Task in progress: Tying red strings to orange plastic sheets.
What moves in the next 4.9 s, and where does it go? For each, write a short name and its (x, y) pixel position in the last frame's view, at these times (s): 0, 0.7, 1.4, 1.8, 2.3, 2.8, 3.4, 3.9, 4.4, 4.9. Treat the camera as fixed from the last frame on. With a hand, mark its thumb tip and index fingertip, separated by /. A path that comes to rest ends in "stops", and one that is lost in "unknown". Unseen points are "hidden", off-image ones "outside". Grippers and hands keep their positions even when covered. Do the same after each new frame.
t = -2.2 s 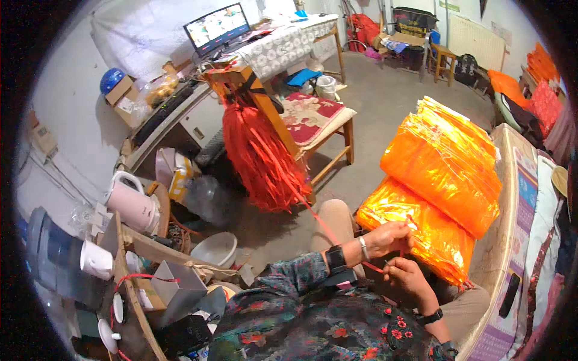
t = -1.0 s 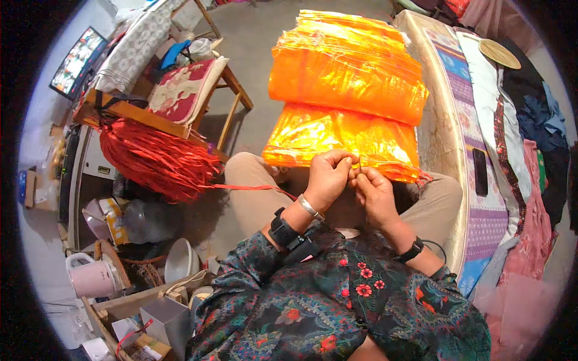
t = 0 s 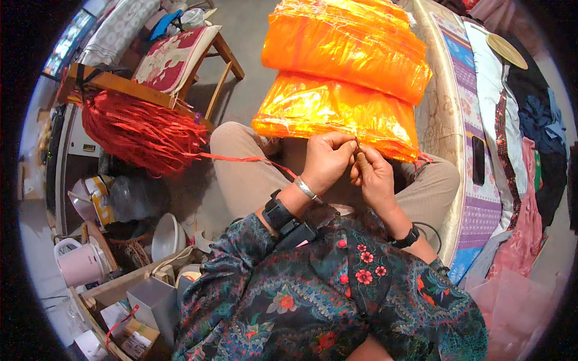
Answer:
red string: (266, 161) (263, 163) (355, 165) (422, 165) (420, 163) hidden hidden hidden hidden hidden
orange plastic sheet: (345, 59) (345, 59) (345, 59) (348, 62) (345, 71) (368, 103) (348, 109) (342, 120) stops
long metal needle: (358, 144) (386, 151) (422, 148) (433, 148) (430, 142) hidden hidden (414, 146) (411, 142) (412, 138)
left hand: (355, 142)/(359, 141) (325, 130)/(327, 132) (304, 101)/(305, 99) (353, 57)/(357, 46) (317, 131)/(322, 127) (334, 106)/(335, 104) (276, 109)/(273, 110) (295, 78)/(290, 85) (276, 71)/(274, 76) (265, 107)/(263, 113)
right hand: (359, 155)/(351, 153) (383, 158)/(373, 144) (450, 144)/(449, 136) (433, 157)/(430, 152) (433, 153)/(429, 151) (426, 120)/(444, 114) (426, 153)/(425, 149) (417, 158)/(415, 154) (416, 160)/(417, 154) (418, 151)/(419, 139)

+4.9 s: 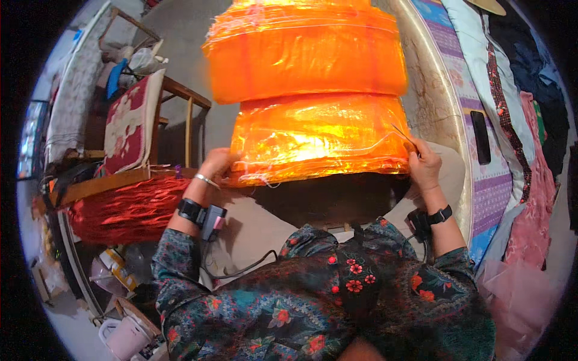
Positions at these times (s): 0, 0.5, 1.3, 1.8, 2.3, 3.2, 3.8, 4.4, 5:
red string: hidden hidden hidden hidden hidden hidden (414, 131) (421, 147) (416, 122)
orange plastic sheet: (321, 134) (325, 132) (312, 132) (316, 123) (313, 128) (328, 141) (346, 131) (345, 129) (336, 130)
long metal needle: (404, 136) hidden hidden hidden hidden (395, 128) (383, 133) (378, 137) (356, 114)
left hand: (235, 148)/(236, 155) (253, 153)/(245, 143) unknown
right hand: (414, 149)/(412, 136) (404, 153)/(403, 141) (395, 147)/(394, 145) (403, 140)/(404, 137) (403, 141)/(404, 137) (398, 139)/(404, 143) (392, 147)/(396, 147) (388, 152)/(385, 150) (377, 129)/(367, 115)

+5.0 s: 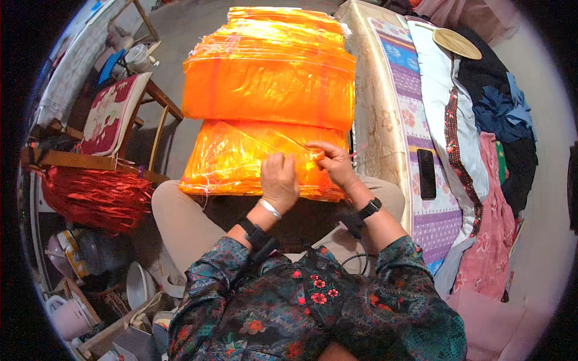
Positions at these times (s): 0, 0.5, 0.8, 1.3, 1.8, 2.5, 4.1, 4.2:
red string: (353, 154) (346, 152) hidden hidden hidden hidden (352, 198) (353, 198)
orange plastic sheet: (269, 152) (258, 148) (260, 147) (252, 143) (241, 138) (236, 136) (254, 147) (254, 147)
long metal needle: (297, 143) (281, 146) (281, 154) (258, 143) hidden hidden hidden hidden
left hand: (292, 166)/(293, 160) (294, 169)/(297, 162) (251, 165)/(251, 161) (243, 160)/(244, 147) (259, 151)/(257, 141) (252, 148)/(246, 143) (273, 151)/(269, 151) (272, 152)/(271, 151)
right hand: (315, 158)/(307, 145) (301, 159)/(286, 143) (310, 157)/(293, 151) (288, 148)/(269, 143) (264, 139)/(253, 135) (259, 144)/(246, 140) (270, 133)/(260, 132) (270, 133)/(260, 132)

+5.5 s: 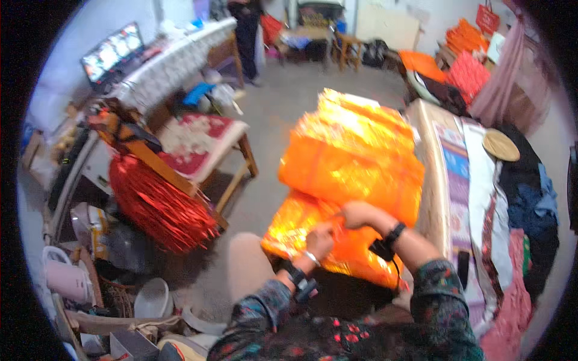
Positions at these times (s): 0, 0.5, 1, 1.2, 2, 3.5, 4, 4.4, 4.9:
orange plastic sheet: (332, 230) (332, 223) (332, 223) (331, 224) (345, 227) (337, 234) (334, 230) (332, 223) (343, 234)
left hand: (330, 230)/(332, 232) (335, 234)/(336, 229) (346, 250)/(350, 237) (348, 250)/(349, 241) (334, 224)/(332, 222) (351, 224)/(352, 222) (354, 214)/(351, 211) (356, 209)/(349, 207) (358, 223)/(352, 222)
right hand: (347, 224)/(339, 221) (349, 229)/(336, 223) (347, 224)/(338, 219) (349, 223)/(340, 222) (367, 210)/(363, 209) (361, 221)/(359, 218) (368, 223)/(365, 223) (353, 224)/(352, 228) (368, 284)/(367, 286)

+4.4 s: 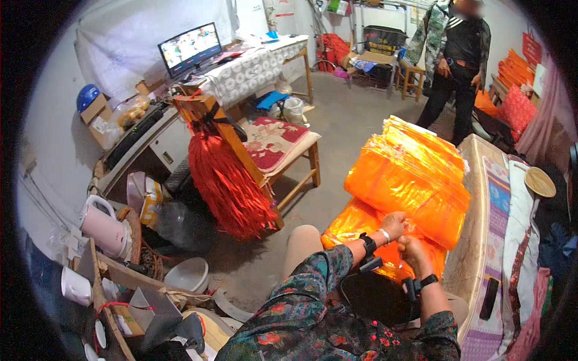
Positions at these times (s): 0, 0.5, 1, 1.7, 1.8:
red string: hidden (436, 300) (435, 296) (448, 270) (450, 272)
orange plastic sheet: (384, 236) (391, 248) (384, 241) (396, 247) (398, 248)
left hand: (407, 226)/(401, 225) (406, 240)/(401, 238) (397, 245)/(398, 242) (419, 256)/(414, 255) (424, 260)/(419, 259)
right hand: (402, 240)/(400, 243) (405, 296)/(403, 298) (412, 269)/(408, 272) (470, 281)/(466, 281) (475, 280)/(471, 279)

